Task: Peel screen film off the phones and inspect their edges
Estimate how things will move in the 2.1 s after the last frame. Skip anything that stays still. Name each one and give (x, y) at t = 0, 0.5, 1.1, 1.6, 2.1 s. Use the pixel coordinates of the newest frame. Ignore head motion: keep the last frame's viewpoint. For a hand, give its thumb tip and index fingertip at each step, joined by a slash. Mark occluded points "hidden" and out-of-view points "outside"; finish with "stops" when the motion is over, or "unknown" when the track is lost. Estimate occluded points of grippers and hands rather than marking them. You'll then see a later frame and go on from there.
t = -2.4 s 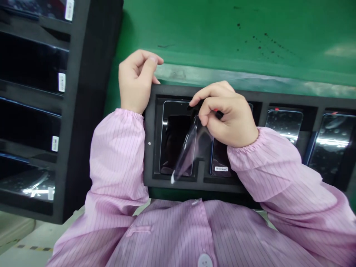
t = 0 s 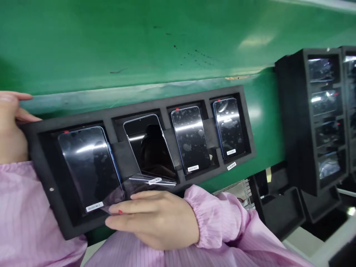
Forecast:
clear screen film with red tab: (139, 190) (133, 187) (145, 154) stops
clear screen film with red tab: (191, 139) (191, 139) (191, 139) (191, 139) (181, 143)
right hand: (130, 218)/(106, 224) (115, 237)/(98, 209) (180, 148)/(178, 115) (180, 122)/(181, 109) (174, 118)/(171, 117)

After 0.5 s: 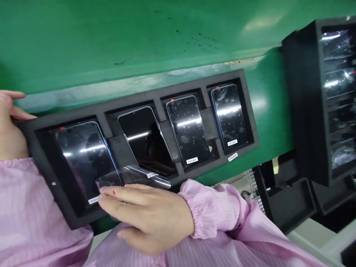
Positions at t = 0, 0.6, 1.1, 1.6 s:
clear screen film with red tab: (132, 180) (140, 147) stops
clear screen film with red tab: (188, 131) (188, 131) (188, 131) (177, 135)
right hand: (114, 227)/(97, 201) (175, 139)/(170, 104) (177, 113)/(177, 100) (169, 109)/(166, 108)

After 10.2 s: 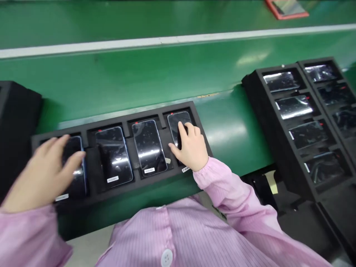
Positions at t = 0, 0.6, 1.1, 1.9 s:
blue-edged smartphone: (72, 168) (72, 168) (72, 168) (70, 158)
clear screen film with red tab: (72, 168) (72, 168) (72, 168) (70, 158)
left hand: (84, 151)/(70, 135) (122, 157)/(104, 149) (102, 163)/(108, 147) (65, 164)/(63, 157)
right hand: (171, 145)/(179, 124) (196, 129)/(193, 117) (150, 146)/(154, 127) (152, 138)/(154, 125)

